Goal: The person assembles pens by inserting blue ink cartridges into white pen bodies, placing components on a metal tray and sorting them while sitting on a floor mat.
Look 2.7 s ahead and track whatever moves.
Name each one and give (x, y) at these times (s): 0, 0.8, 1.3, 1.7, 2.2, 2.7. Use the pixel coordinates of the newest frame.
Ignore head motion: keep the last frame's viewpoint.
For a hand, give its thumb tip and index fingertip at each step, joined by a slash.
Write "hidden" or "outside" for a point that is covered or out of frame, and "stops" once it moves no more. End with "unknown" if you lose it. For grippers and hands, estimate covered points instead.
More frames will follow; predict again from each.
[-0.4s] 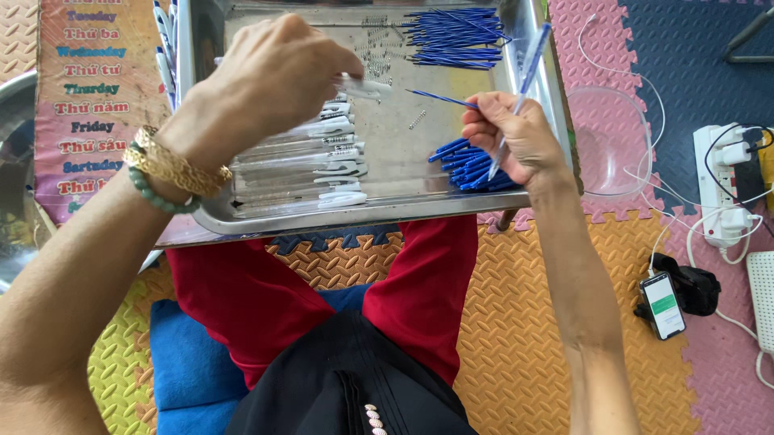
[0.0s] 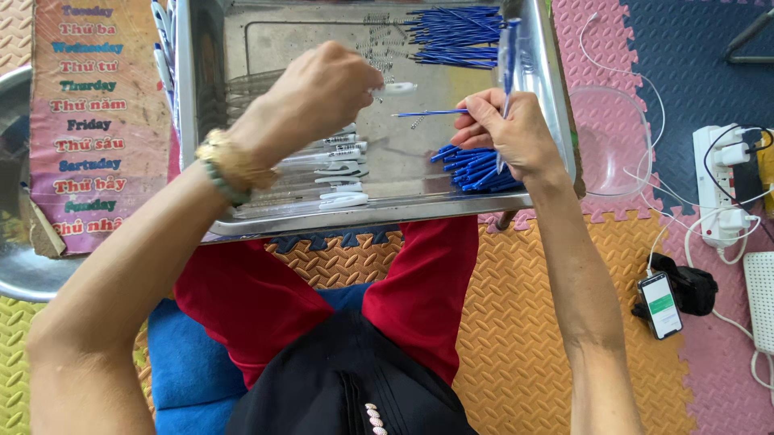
clear pen barrel with white end: (369, 88) (322, 108) (310, 116) hidden hidden hidden
blue ink cartridge: (438, 112) (453, 62) (460, 69) hidden hidden hidden
clear pen with blue ink: (505, 94) (499, 35) (481, 43) (436, 67) (503, 117) (578, 206)
left hand: (361, 91)/(364, 99) (315, 95)/(307, 118) (313, 115)/(324, 106) (177, 26)/(192, 12) (189, 69)/(181, 86) (138, 52)/(151, 58)
right hand: (469, 99)/(459, 112) (475, 61)/(465, 62) (493, 60)/(488, 49) (449, 87)/(456, 94) (465, 130)/(458, 107) (571, 190)/(515, 177)

